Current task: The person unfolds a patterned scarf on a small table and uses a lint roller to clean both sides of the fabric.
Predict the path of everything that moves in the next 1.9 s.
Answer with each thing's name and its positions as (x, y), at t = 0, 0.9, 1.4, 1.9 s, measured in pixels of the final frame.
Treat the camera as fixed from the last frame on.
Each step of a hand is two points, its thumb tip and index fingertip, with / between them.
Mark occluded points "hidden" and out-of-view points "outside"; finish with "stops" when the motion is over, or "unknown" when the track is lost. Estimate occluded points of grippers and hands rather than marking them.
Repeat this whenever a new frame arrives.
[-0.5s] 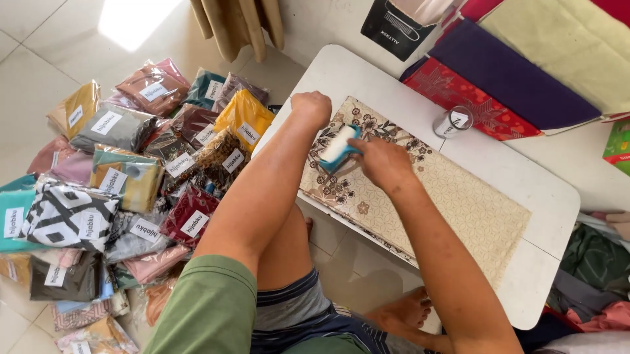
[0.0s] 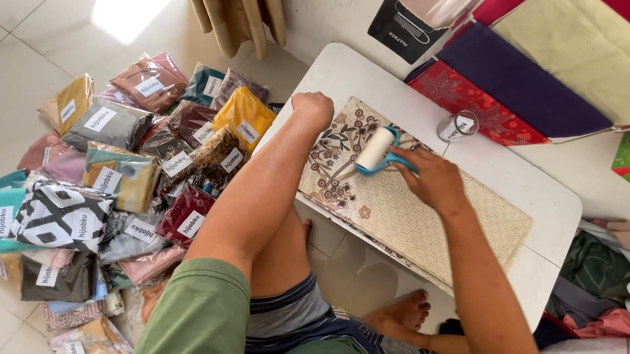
blue-handled lint roller: (380, 152) (370, 129) (386, 140) (506, 216)
left hand: (320, 112)/(320, 112) (342, 111)/(341, 106) (345, 136)/(355, 118) (342, 146)/(346, 135)
right hand: (398, 164)/(390, 150) (391, 141)/(381, 127) (417, 158)/(402, 139) (543, 233)/(523, 216)

